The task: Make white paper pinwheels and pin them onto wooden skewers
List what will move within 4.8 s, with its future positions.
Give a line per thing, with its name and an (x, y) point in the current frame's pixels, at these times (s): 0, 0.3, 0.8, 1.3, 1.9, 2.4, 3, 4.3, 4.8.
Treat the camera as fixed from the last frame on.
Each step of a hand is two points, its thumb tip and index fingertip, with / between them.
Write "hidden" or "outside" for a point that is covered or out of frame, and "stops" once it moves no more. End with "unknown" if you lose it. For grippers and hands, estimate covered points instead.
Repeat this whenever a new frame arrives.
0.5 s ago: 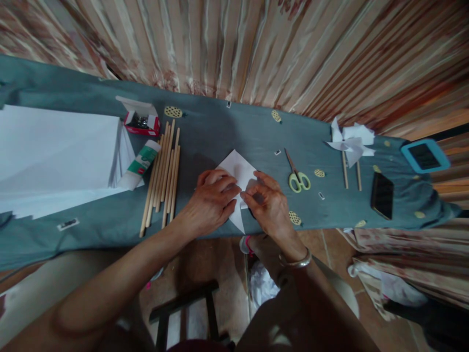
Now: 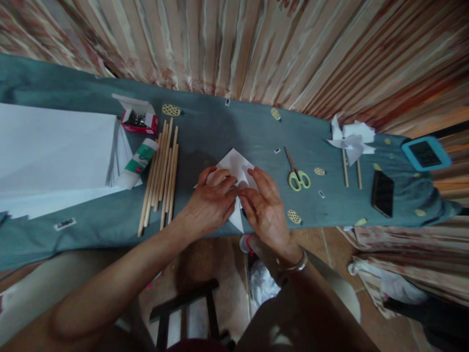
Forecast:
white paper pinwheel: (235, 184) (236, 185) (234, 186) (236, 187) (234, 186) (236, 193) (238, 197) (235, 193) (234, 193)
left hand: (236, 199)/(240, 194) (234, 197)/(243, 191) (229, 191)/(239, 185) (235, 212)/(233, 178) (210, 190)/(219, 154) (212, 175)/(223, 144) (233, 225)/(235, 227) (227, 198)/(230, 199) (226, 192)/(231, 194)
right hand: (245, 195)/(237, 193) (244, 196)/(237, 192) (242, 199)/(229, 193) (255, 193)/(245, 181) (264, 189)/(261, 178) (267, 206)/(260, 203) (251, 229)/(245, 219) (245, 203)/(242, 196) (245, 202)/(243, 193)

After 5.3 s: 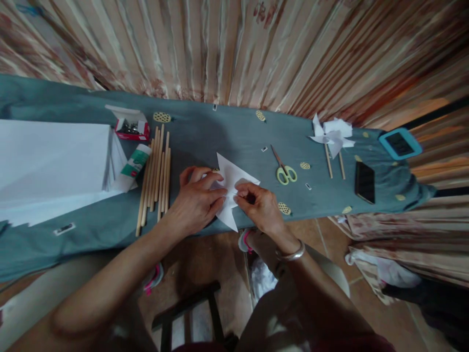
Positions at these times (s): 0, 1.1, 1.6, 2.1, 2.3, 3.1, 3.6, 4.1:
left hand: (224, 196)/(228, 197) (227, 194)/(227, 199) (226, 200)/(225, 179) (224, 214)/(222, 176) (216, 206)/(218, 168) (213, 196)/(220, 183) (215, 195)/(224, 190) (218, 195)/(226, 191)
right hand: (238, 197)/(234, 190) (237, 197)/(232, 192) (236, 196)/(233, 184) (243, 189)/(245, 173) (251, 184)/(249, 174) (233, 202)/(232, 205) (233, 202)/(232, 197) (234, 202)/(226, 203)

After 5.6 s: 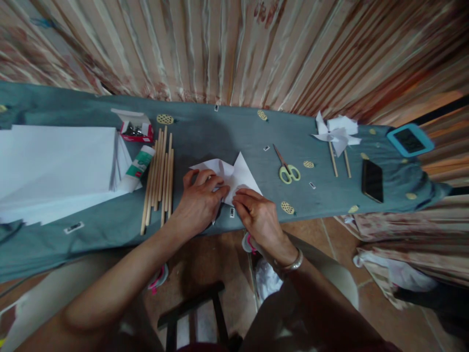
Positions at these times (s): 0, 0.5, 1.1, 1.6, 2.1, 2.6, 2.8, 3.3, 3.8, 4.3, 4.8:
right hand: (238, 200)/(229, 204) (238, 200)/(229, 204) (237, 200)/(229, 202) (269, 185)/(264, 183) (263, 185)/(257, 184) (259, 186)/(257, 189) (255, 185)/(258, 189) (262, 186)/(253, 181) (246, 182)/(240, 178) (241, 183)/(235, 180) (240, 183)/(232, 177)

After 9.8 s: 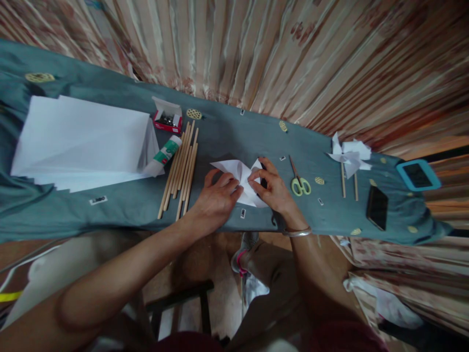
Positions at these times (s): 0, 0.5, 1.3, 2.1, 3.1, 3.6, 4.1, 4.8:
right hand: (251, 182)/(248, 181) (251, 182)/(248, 182) (264, 190)/(256, 183) (264, 187)/(262, 185) (248, 185)/(246, 184) (248, 185)/(246, 184) (256, 185)/(255, 173) (244, 200)/(248, 203)

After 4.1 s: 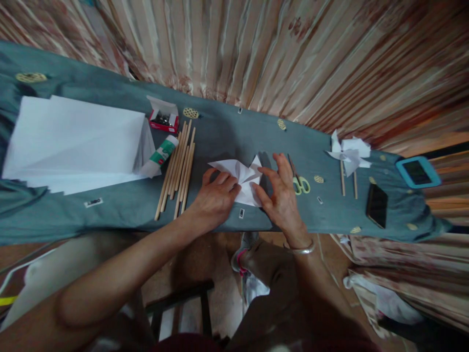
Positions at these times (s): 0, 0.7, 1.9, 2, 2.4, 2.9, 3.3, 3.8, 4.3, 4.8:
left hand: (231, 196)/(239, 193) (231, 194)/(240, 191) (229, 195)/(239, 192) (229, 196)/(239, 192) (231, 195)/(240, 192) (230, 195)/(240, 191) (229, 196)/(240, 191) (229, 196)/(241, 193) (227, 187)/(234, 175) (233, 185)/(231, 158)
right hand: (254, 185)/(254, 172) (243, 199)/(246, 202) (244, 192)/(245, 196) (245, 191)/(246, 195) (245, 191)/(244, 192) (243, 190)/(242, 189) (244, 190)/(242, 188) (243, 190)/(239, 190) (244, 192)/(239, 192) (238, 200)/(239, 190)

